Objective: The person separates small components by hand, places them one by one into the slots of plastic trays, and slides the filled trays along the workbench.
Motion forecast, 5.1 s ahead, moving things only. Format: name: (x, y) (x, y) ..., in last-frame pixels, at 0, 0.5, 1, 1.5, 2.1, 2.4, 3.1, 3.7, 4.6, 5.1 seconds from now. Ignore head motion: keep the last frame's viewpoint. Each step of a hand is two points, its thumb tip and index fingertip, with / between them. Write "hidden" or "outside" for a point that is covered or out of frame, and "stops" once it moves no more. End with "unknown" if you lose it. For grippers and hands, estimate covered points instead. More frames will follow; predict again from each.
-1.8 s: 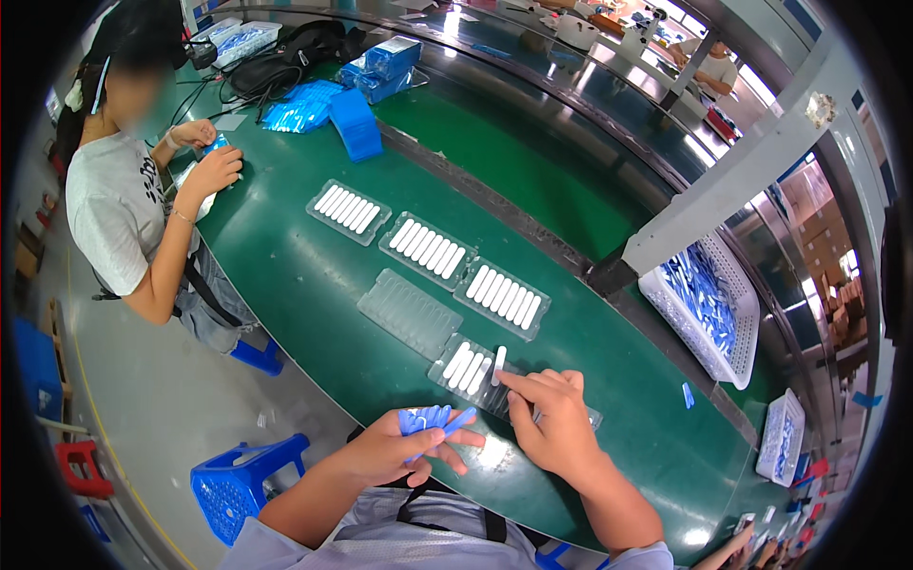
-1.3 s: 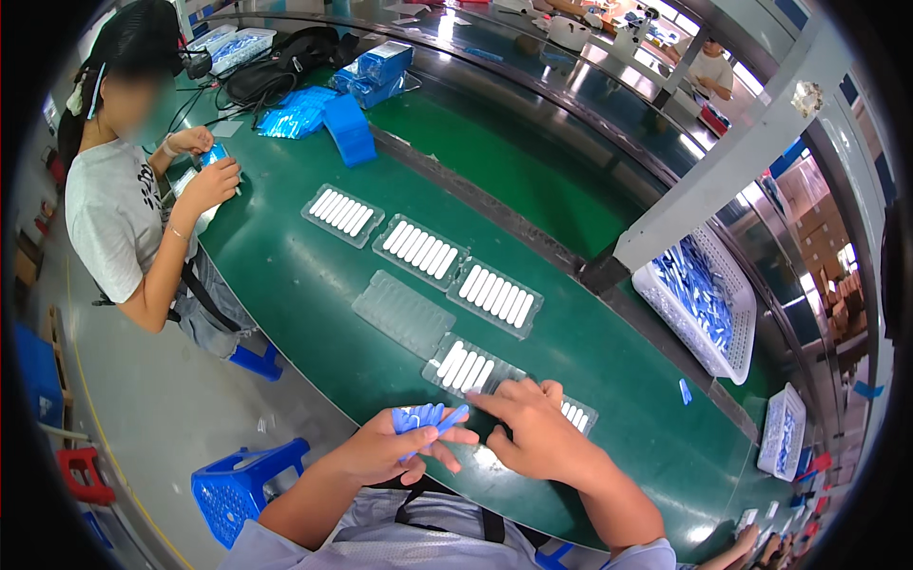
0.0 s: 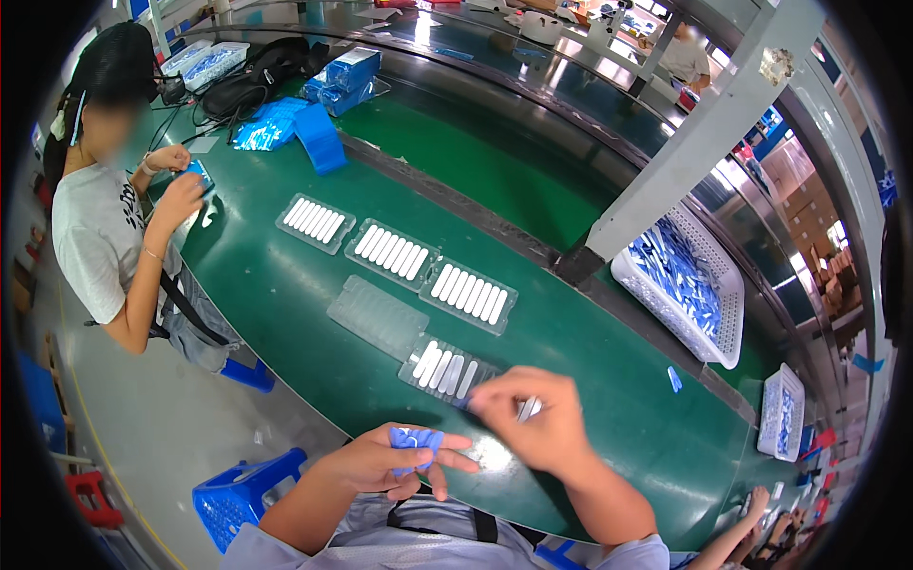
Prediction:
bunch of small blue and white strips: (414, 442) (406, 428) (409, 428) (410, 427) (399, 423) (402, 430) (428, 425) (430, 418) (387, 411) (392, 402)
small blue and white strip: hidden hidden hidden hidden hidden hidden (513, 372) (488, 382) hidden hidden
left hand: (432, 451)/(467, 443) (421, 437)/(453, 426) (423, 436)/(457, 429) (425, 436)/(457, 429) (410, 432)/(448, 419) (412, 442)/(456, 433) (433, 428)/(448, 393) (417, 422)/(446, 389) (381, 410)/(414, 368) (387, 408)/(423, 370)
right hand: (484, 400)/(478, 394) (484, 386)/(482, 368) (491, 377)/(485, 352) (486, 401)/(476, 376) (488, 415)/(479, 398) (481, 410)/(474, 394) (540, 362)/(533, 369) (495, 406)/(502, 403) (468, 425)/(474, 384) (464, 429)/(473, 381)

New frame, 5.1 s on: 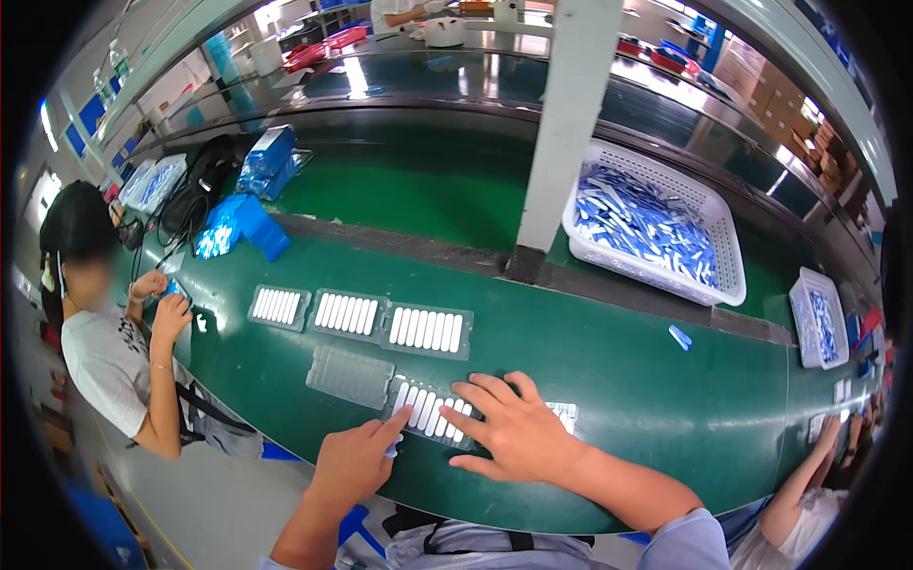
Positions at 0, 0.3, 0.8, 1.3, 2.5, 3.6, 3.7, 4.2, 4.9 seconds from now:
bunch of small blue and white strips: (392, 447) (367, 447) (415, 450) (399, 458) (403, 410) (327, 388) (339, 398) (397, 432) (387, 429)
clear plastic slotted tray: (431, 413) (431, 413) (431, 413) (431, 411) (449, 396) (377, 322) stops
clear plastic slotted tray: (556, 419) (556, 419) (556, 419) (507, 424) (530, 411) (556, 342) (540, 341) (484, 336) (464, 346)
clear plastic slotted tray: (349, 378) (349, 378) (349, 378) (349, 378) (349, 378) (357, 375) (370, 385) (428, 407) (434, 411)
left hand: (391, 453)/(410, 411) (378, 434)/(387, 405) (409, 450)/(433, 412) (412, 465)/(433, 433) (429, 418)/(400, 378) (362, 406)/(327, 364) (368, 410)/(342, 371) (416, 429)/(404, 400) (418, 433)/(398, 402)
right hand: (460, 458)/(454, 410) (459, 450)/(454, 406) (512, 427)/(507, 380) (504, 448)/(492, 403) (577, 450)/(574, 402) (580, 377)/(583, 319) (559, 378)/(561, 317) (502, 370)/(498, 310) (502, 347)/(508, 308)

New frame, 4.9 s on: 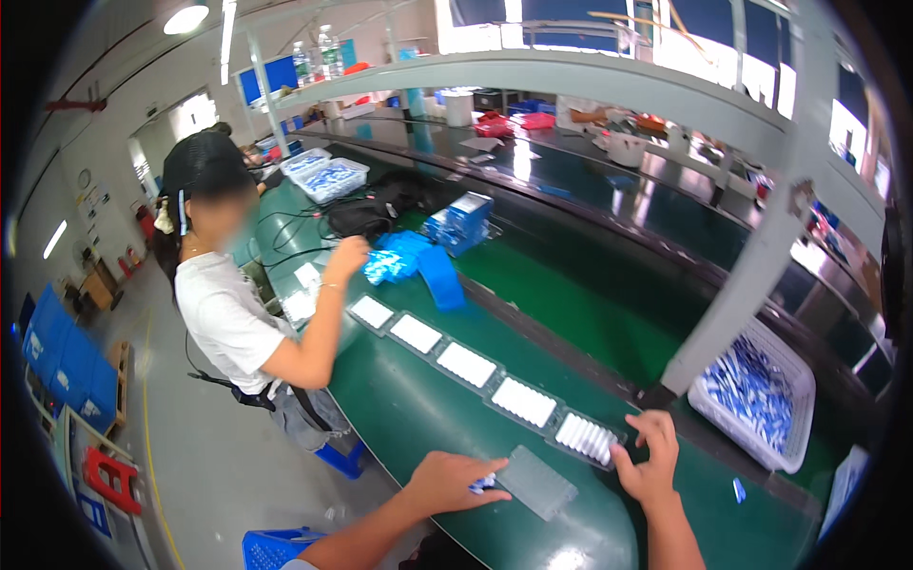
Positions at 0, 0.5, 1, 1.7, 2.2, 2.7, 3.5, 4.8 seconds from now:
bunch of small blue and white strips: (482, 483) (457, 464) (445, 466) (386, 410) (538, 526) (552, 523) (577, 516) (561, 531)
clear plastic slotted tray: (536, 482) (518, 472) (508, 474) (539, 481) (610, 510) (621, 524) (639, 548) (632, 540)
clear plastic slotted tray: hidden hidden hidden (367, 378) (513, 487) (574, 499) (576, 507) (576, 507)
left hand: (508, 495)/(504, 465) (485, 484)/(489, 449) (478, 486)/(482, 449) (399, 413)/(378, 402) (541, 525)/(542, 514) (578, 541)/(588, 529) (590, 527)/(608, 525) (572, 539)/(587, 530)
right hand: (615, 449)/(633, 420) (776, 529)/(764, 517) (676, 478)/(686, 448) (547, 511)/(557, 462) (630, 551)/(647, 506) (631, 557)/(655, 516) (615, 565)/(655, 523) (598, 562)/(614, 541)

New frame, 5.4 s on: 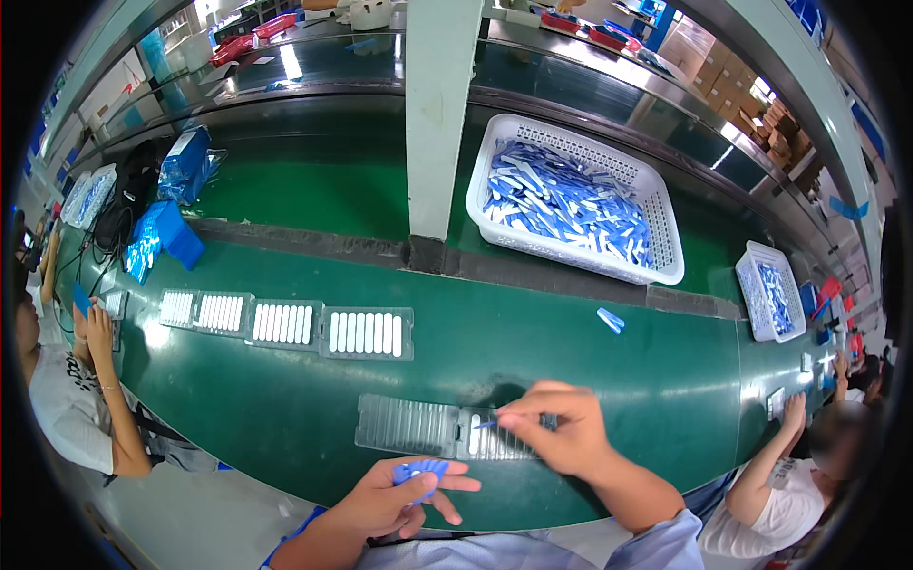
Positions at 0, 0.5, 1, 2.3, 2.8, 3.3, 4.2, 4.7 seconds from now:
bunch of small blue and white strips: (419, 473) (418, 469) (433, 474) hidden (433, 476) (429, 475) (438, 477) (435, 482)
right hand: (504, 430)/(500, 421) (490, 433)/(483, 393) (523, 413)/(524, 418) (529, 427)/(527, 422) (504, 446)/(504, 404) (545, 412)/(543, 418) (517, 436)/(515, 394) (543, 429)/(545, 422)

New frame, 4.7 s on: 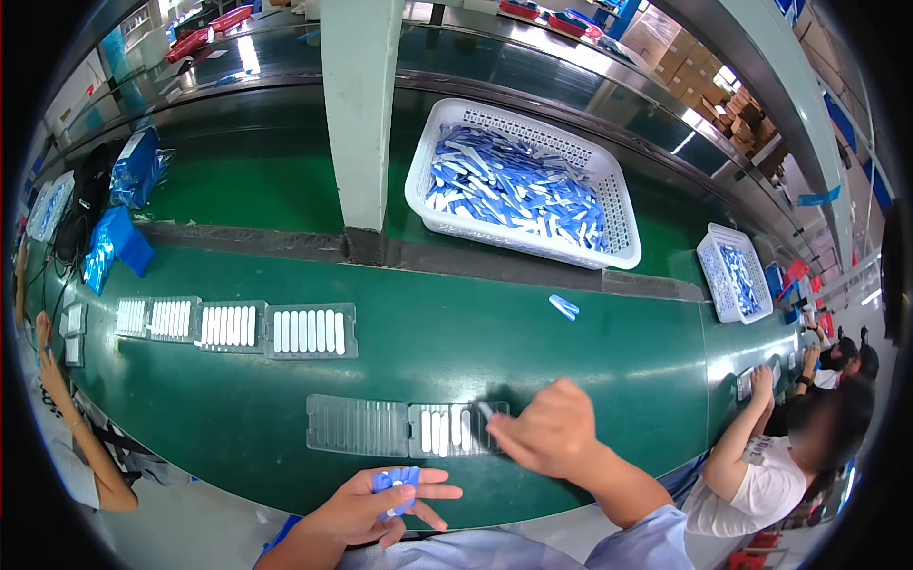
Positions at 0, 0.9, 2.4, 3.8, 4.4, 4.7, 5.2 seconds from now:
bunch of small blue and white strips: (395, 482) (386, 485) (400, 483) (383, 483) (381, 484) (378, 483) (348, 470)
left hand: (415, 491)/(444, 478) (408, 493)/(433, 476) (419, 493)/(444, 483) (400, 505)/(428, 474) (397, 506)/(426, 475) (395, 505)/(422, 473) (363, 488)/(390, 454)
right hand: (501, 423)/(502, 417) (509, 421)/(509, 421) (511, 416)/(507, 412) (488, 457)/(455, 425) (486, 468)/(455, 440) (474, 465)/(447, 429) (442, 473)/(419, 434)

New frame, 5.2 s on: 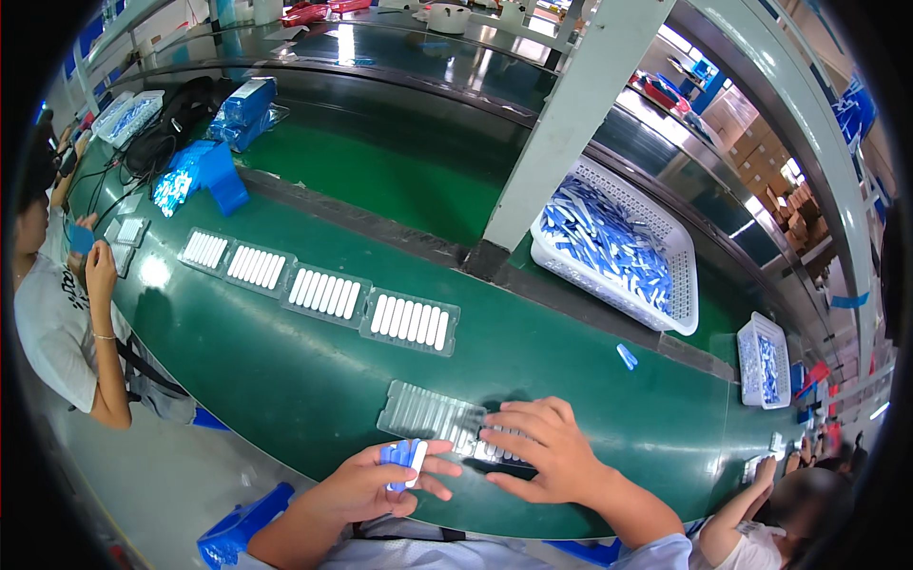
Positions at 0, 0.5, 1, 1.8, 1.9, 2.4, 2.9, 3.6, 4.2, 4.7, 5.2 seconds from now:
bunch of small blue and white strips: (402, 457) (392, 461) (399, 470) (381, 466) (381, 466) (342, 447) (338, 443) (340, 450) (344, 456) (363, 460) (362, 454)
left hand: (416, 477)/(446, 451) (410, 470)/(432, 443) (414, 480)/(435, 450) (411, 477)/(428, 470) (411, 480)/(429, 471) (373, 453)/(388, 441) (367, 448)/(382, 438) (373, 455)/(387, 446) (368, 473)/(389, 443) (388, 476)/(411, 448) (385, 462)/(404, 439)
right hand: (495, 477)/(489, 436) (442, 456)/(443, 450) (445, 468)/(445, 459) (445, 462)/(423, 422) (438, 465)/(422, 433) (423, 421)/(434, 422) (417, 445)/(416, 420) (410, 446)/(405, 422) (411, 466)/(421, 429) (427, 460)/(418, 415) (447, 425)/(444, 414)

